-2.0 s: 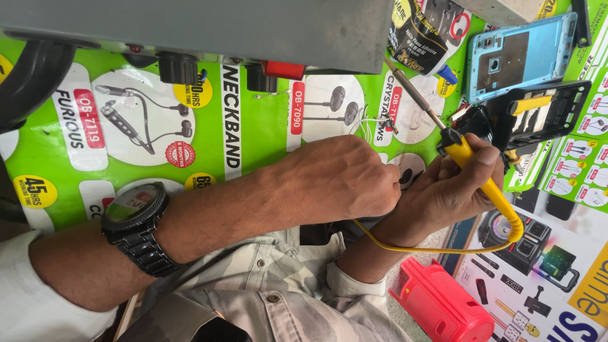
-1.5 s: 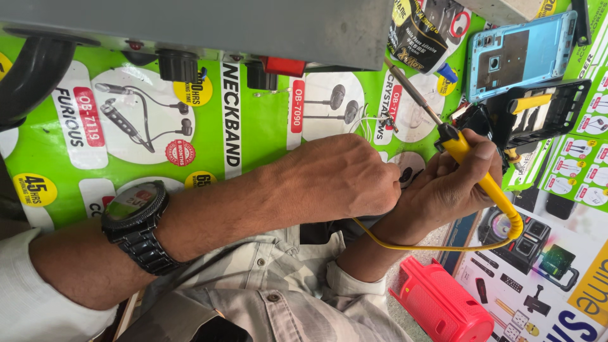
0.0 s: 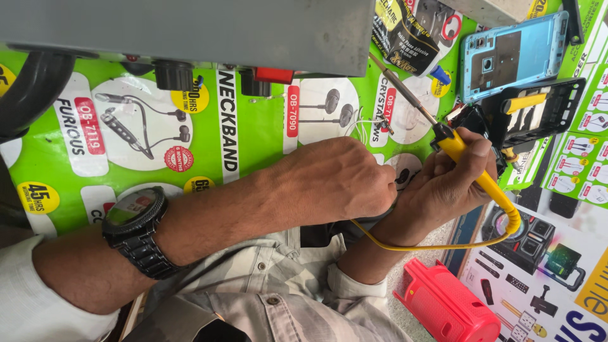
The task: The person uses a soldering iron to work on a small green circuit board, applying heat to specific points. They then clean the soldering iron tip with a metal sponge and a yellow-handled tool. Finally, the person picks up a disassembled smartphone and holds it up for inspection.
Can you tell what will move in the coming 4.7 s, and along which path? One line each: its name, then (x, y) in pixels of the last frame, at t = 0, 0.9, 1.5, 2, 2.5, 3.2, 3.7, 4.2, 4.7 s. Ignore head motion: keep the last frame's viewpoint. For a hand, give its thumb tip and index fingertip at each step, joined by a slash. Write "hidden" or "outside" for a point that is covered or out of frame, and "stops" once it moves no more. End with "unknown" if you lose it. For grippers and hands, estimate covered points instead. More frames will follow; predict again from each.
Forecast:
yellow-handled soldering iron: (444, 134) (488, 160) (515, 201) (483, 217) (447, 155) (423, 136) (411, 136) (404, 138) (404, 138)
yellow utility knife: (527, 102) (527, 102) (527, 102) (527, 102) (527, 102) outside (563, 193) (532, 165) (505, 173)
left hand: (369, 184)/(358, 183) (365, 188)/(358, 188) (374, 189)/(380, 185) (429, 204)/(419, 188) (411, 213)/(415, 193) (393, 157)/(386, 143) (387, 159)/(380, 136) (380, 161)/(370, 146) (379, 157)/(373, 140)
right hand: (486, 143)/(463, 140) (526, 187)/(501, 163) (521, 209)/(510, 209) (460, 238)/(479, 233) (381, 162)/(433, 167) outside (562, 218)/(576, 209) (545, 176)/(571, 184) (493, 188)/(522, 194)

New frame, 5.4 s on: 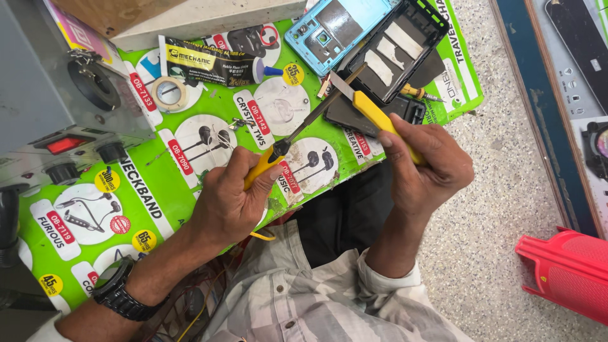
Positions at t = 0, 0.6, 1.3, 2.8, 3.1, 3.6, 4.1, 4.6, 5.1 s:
yellow utility knife: (382, 121) (402, 118) (407, 128) (423, 93) (414, 96) (419, 96) (418, 105) (381, 131) (401, 120)
right hand: (383, 133)/(401, 118) (407, 132)/(423, 121) (415, 147)/(426, 138) (429, 116)/(437, 118) (419, 126)/(427, 128) (421, 121)/(427, 123) (422, 134)/(433, 137) (386, 152)/(383, 150) (417, 124)/(411, 143)

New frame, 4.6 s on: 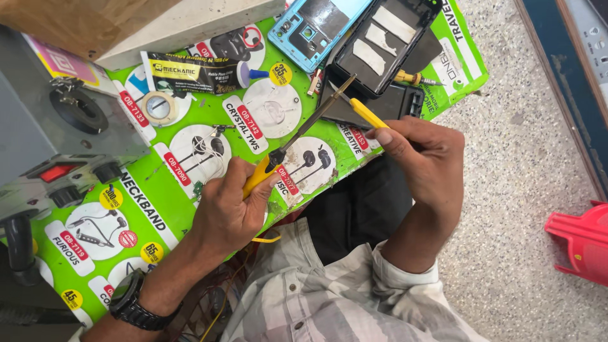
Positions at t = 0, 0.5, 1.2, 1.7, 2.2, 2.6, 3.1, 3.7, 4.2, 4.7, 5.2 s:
yellow utility knife: (372, 120) (388, 108) (398, 120) (404, 92) (379, 108) (390, 107) (385, 102) (360, 129) (365, 124) (378, 103) (388, 123)
left hand: (273, 179)/(254, 174) (274, 180)/(256, 177) (274, 179)/(257, 177) (274, 179)/(258, 176) (273, 177)/(254, 182) (270, 176)/(251, 183) (272, 182)/(253, 186) (271, 181)/(252, 185) (273, 182)/(255, 185) stops
right hand: (383, 140)/(380, 138) (411, 108)/(408, 129) (399, 125)/(397, 129) (412, 110)/(408, 115) (402, 115)/(404, 113) (392, 128)/(389, 127) (384, 129)/(382, 130) (388, 129)/(385, 136) (389, 112)/(386, 114) (388, 120)/(393, 120) (397, 134)/(397, 138)

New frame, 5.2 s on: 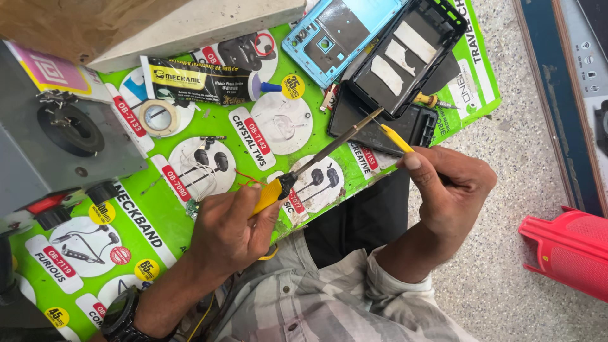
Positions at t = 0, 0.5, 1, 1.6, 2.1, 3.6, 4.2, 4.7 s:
yellow utility knife: (400, 143) (396, 139) (410, 144) (421, 144) (416, 139) (402, 165) (386, 156) (412, 168)
left hand: (278, 203)/(262, 199) (279, 196)/(267, 187) (280, 197)/(265, 194) (278, 201)/(263, 198) (277, 201)/(263, 198) (274, 202)/(261, 197) (266, 196)/(257, 203) (262, 196)/(264, 197)
right hand: (409, 156)/(407, 158) (406, 152)/(404, 154) (418, 155)/(412, 159) (419, 150)/(412, 155) (417, 144)/(414, 145) (406, 161)/(409, 160) (396, 171)/(400, 170) (415, 169)/(415, 167)

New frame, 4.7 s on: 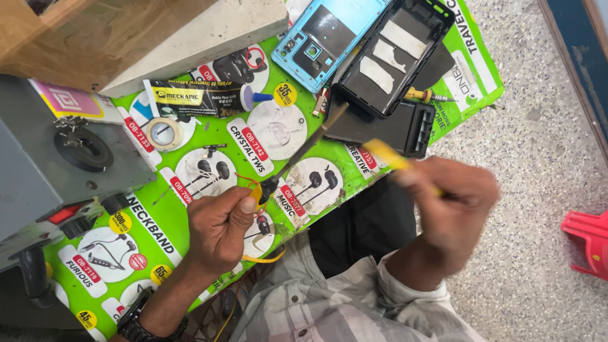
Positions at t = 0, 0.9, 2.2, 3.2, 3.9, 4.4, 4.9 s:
yellow utility knife: (392, 159) (374, 152) (376, 169) (393, 164) (379, 142) (384, 124) (375, 155)
left hand: (251, 198)/(256, 200) (260, 206)/(267, 203) (264, 207)/(252, 226) (263, 203)/(247, 223) (268, 200)/(248, 222) (282, 205)/(248, 220) (281, 203)/(254, 217)
right hand: (394, 159)/(396, 158) (382, 156)/(389, 154) (386, 165)/(389, 162) (394, 163)/(393, 163) (387, 155)/(390, 157) (396, 140)/(398, 144) (397, 141)/(398, 145)

